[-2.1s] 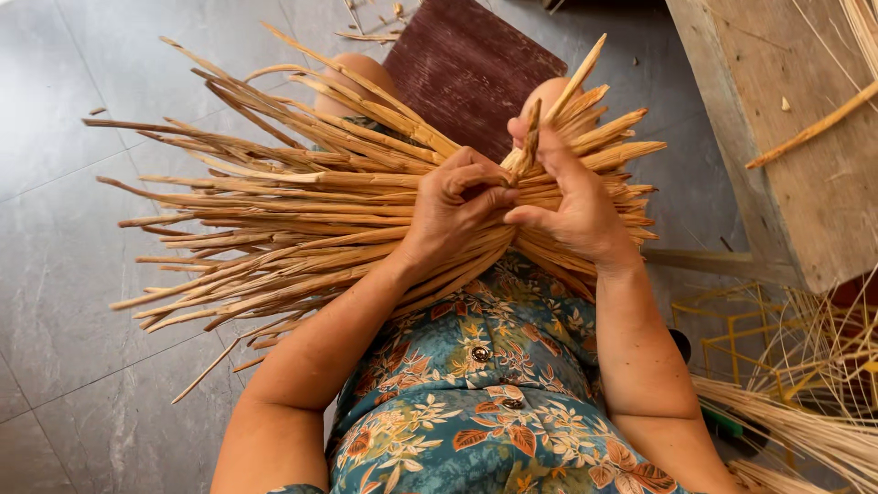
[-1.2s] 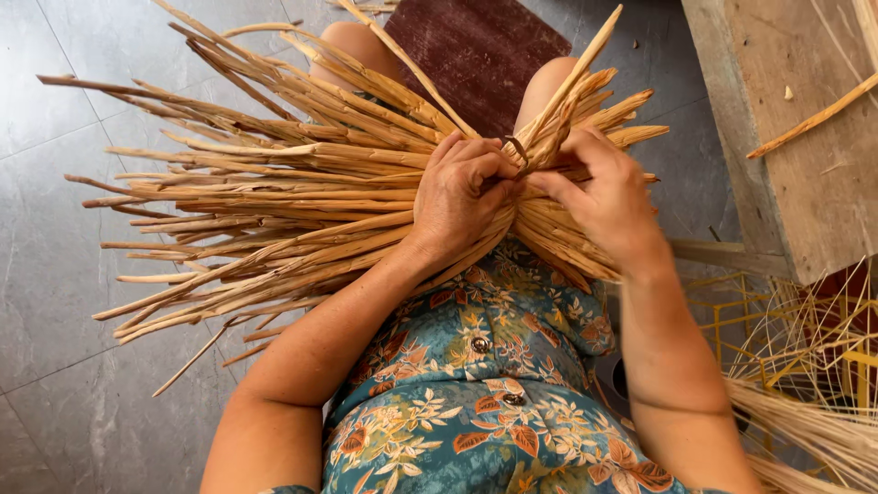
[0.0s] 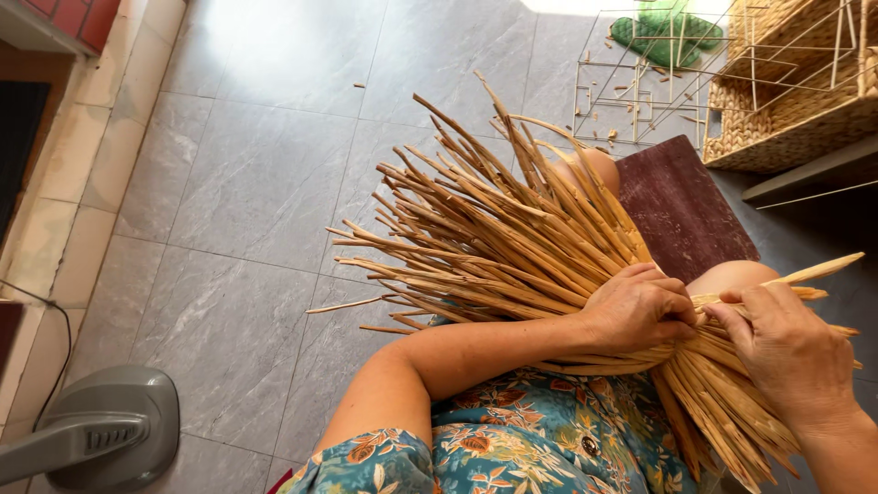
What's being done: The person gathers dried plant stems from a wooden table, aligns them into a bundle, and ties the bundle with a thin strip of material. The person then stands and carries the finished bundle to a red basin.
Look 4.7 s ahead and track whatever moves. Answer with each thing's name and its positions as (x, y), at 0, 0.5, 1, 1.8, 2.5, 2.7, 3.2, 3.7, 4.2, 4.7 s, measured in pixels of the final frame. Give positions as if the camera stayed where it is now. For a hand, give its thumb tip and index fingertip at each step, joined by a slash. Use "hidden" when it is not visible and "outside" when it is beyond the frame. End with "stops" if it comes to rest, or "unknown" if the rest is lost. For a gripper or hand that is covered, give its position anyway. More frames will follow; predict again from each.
bundle of dried plant stems: (569, 268) (555, 273) (530, 266) (524, 267) (543, 292) (539, 298) (654, 295) (623, 304) (601, 319) (580, 305)
left hand: (691, 337)/(688, 324) (671, 342)/(676, 325) (626, 302)/(641, 300) (622, 321)/(623, 306) (684, 295)/(634, 251) (736, 356)/(692, 286) (665, 351)/(760, 244) (556, 368)/(709, 223) (573, 353)/(631, 254) (556, 372)/(665, 245)
right hand: (714, 313)/(736, 309) (685, 334)/(688, 331) (659, 328)/(676, 328) (633, 318)/(638, 327) (583, 444)/(559, 400) (640, 431)/(587, 386) (681, 369)/(664, 289) (651, 347)/(651, 257) (594, 395)/(694, 299) (608, 358)/(683, 278)

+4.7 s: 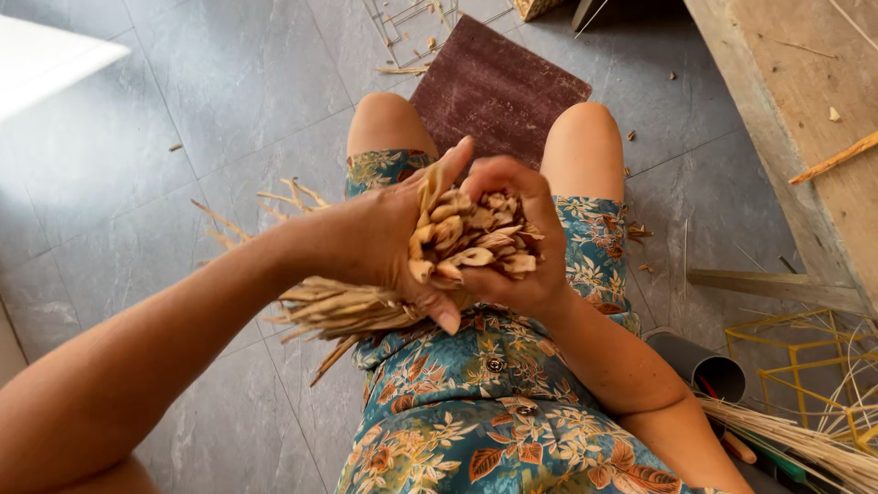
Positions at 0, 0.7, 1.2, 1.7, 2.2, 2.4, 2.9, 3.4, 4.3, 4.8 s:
bundle of dried plant stems: (425, 261) (397, 303) (372, 303) (388, 275) (402, 286) (407, 285) (407, 284) (396, 284) (352, 281) (368, 284)
single dried stem strip: (837, 158) (837, 158) (837, 158) (837, 158) outside (628, 121) (456, 157) (456, 163) (471, 161) (507, 246)
left hand: (446, 329)/(474, 152) (486, 291)/(496, 196) (454, 305)/(463, 165) (410, 296)/(438, 208) (447, 305)/(465, 216) (470, 312)/(479, 214) (484, 304)/(490, 204) (487, 297)/(480, 146) (490, 272)/(510, 174) (508, 235)/(489, 204)
right hand: (465, 297)/(491, 179) (459, 243)/(470, 226) (441, 239)/(450, 251) (739, 97)/(758, 93) (849, 158)/outside (631, 198)/(658, 154) (562, 252)/(545, 229) (603, 309)/(590, 286) (467, 320)/(468, 290) (481, 217)/(489, 200)

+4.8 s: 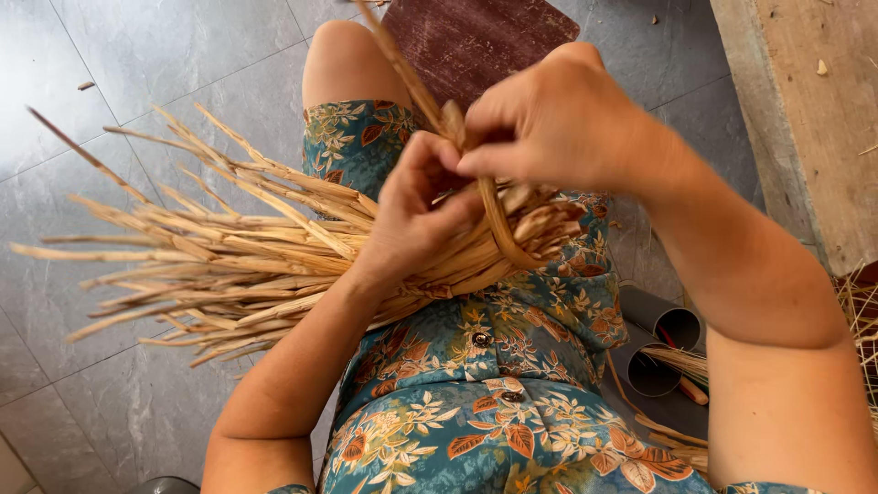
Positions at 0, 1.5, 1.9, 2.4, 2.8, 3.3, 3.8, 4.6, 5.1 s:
bundle of dried plant stems: (336, 254) (331, 256) (332, 245) (319, 268) (299, 254) (341, 256) (375, 261) (401, 267) (390, 277)
single dried stem strip: (491, 213) (460, 155) (476, 214) (505, 182) (456, 236) (442, 160) (478, 161) (500, 175) (449, 155)
left hand: (489, 197)/(468, 162) (475, 181)/(474, 216) (448, 170)/(456, 217) (495, 218)/(480, 252) (453, 247)/(444, 207) (422, 150)/(417, 136) (425, 45)/(438, 92) (439, 72)/(432, 117) (455, 142)/(472, 140)
right hand: (462, 178)/(470, 159) (416, 92)/(408, 115) (418, 68)/(405, 90) (406, 136)/(399, 151) (417, 141)/(407, 150) (486, 173)/(470, 185) (520, 208)/(496, 227) (516, 255)/(507, 270) (481, 160)/(464, 155)

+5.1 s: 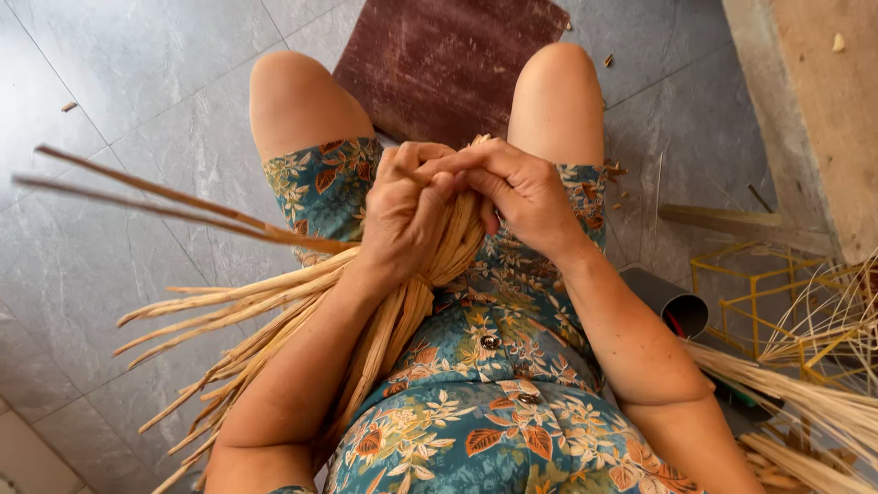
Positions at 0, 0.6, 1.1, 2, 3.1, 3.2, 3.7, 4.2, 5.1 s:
bundle of dried plant stems: (384, 302) (375, 291) (393, 294) (384, 294) (397, 286) (399, 278) (397, 272) (377, 263) (361, 254)
single dried stem strip: (432, 178) (487, 202) (524, 218) (540, 192) (543, 211) (533, 199) (513, 189) (493, 179) (485, 177)
left hand: (438, 164)/(457, 156) (521, 231)/(523, 212) (507, 225)/(525, 197) (527, 214)/(536, 157) (532, 228)/(534, 213) (528, 224)/(533, 213) (507, 214)/(515, 201) (490, 203)/(494, 197) (500, 212)/(503, 204)
right hand: (469, 173)/(452, 167) (520, 214)/(511, 203) (530, 272)/(541, 255) (522, 218)/(530, 211) (549, 237)/(558, 213) (539, 231)/(547, 220) (503, 226)/(524, 209) (485, 199)/(503, 190) (490, 208)/(504, 198)

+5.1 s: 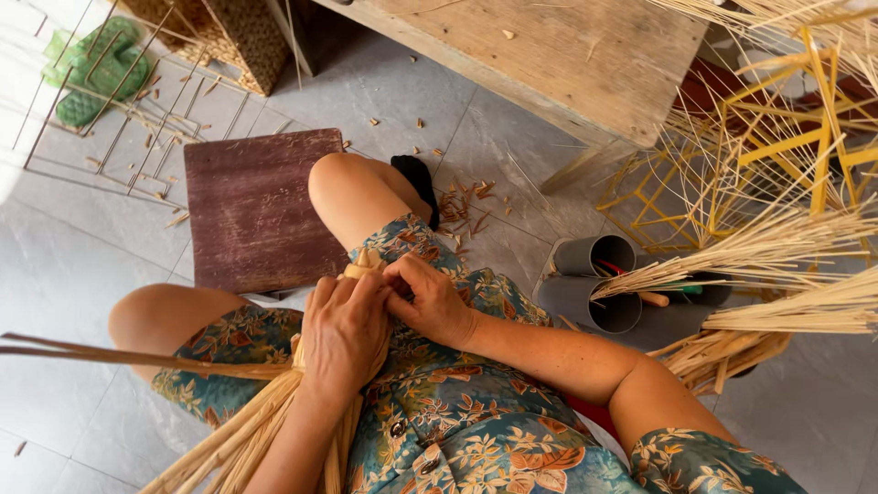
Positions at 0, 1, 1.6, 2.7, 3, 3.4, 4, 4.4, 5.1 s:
bundle of dried plant stems: (295, 405) (289, 422) (309, 416) (289, 403) (288, 400) (279, 414) (301, 425) (307, 421) (300, 418)
single dried stem strip: (359, 273) (363, 279) (382, 273) (345, 286) (344, 284) (355, 286) (381, 277) (386, 277) (391, 279)
left hand: (386, 291)/(382, 284) (386, 309)/(377, 302) (397, 311)/(383, 304) (354, 325)/(342, 319) (356, 323)/(346, 319) (367, 326)/(359, 323) (395, 317)/(380, 312) (399, 317)/(385, 313) (408, 317)/(397, 307)
right hand: (387, 291)/(390, 276) (391, 293)/(383, 281) (408, 290)/(397, 284) (374, 316)/(371, 302) (363, 310)/(362, 300) (386, 299)/(378, 296) (412, 297)/(406, 285) (414, 295)/(419, 283) (425, 278)/(428, 270)

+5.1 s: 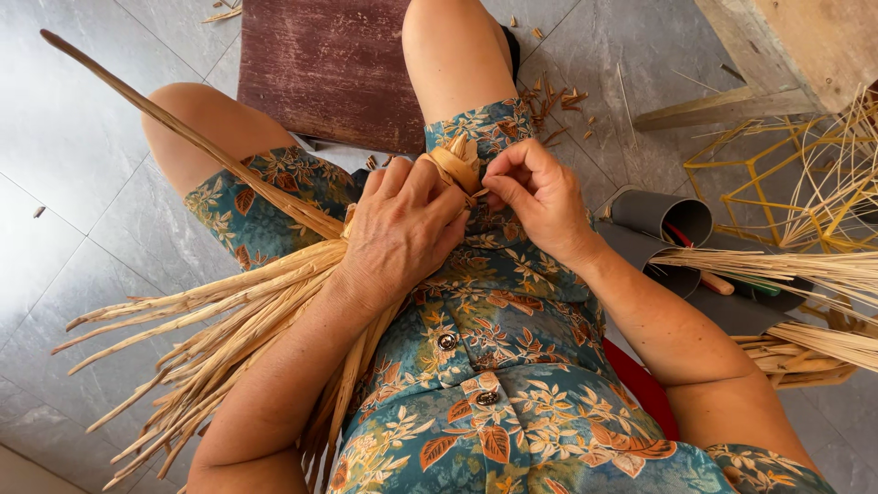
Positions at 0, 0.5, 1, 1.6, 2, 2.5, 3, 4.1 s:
bundle of dried plant stems: (327, 281) (328, 288) (354, 297) (312, 238) (350, 141) (403, 83) (346, 88) (474, 24)
single dried stem strip: (454, 169) (451, 164) (445, 160) (368, 32) outside outside outside outside
left hand: (462, 216)/(455, 203) (458, 218)/(452, 210) (426, 258)/(379, 155) (337, 266)/(246, 106) (328, 139)/outside (387, 157)/(341, 56) (372, 156)/(357, 142) (351, 66)/(403, 40)
right hand: (489, 179)/(495, 171) (486, 149)/(494, 150) (493, 143)/(496, 144) (456, 240)/(421, 140) (398, 168)/(391, 116) (450, 29)/(413, 33) (387, 43)/(376, 40) (515, 101)/(475, 57)

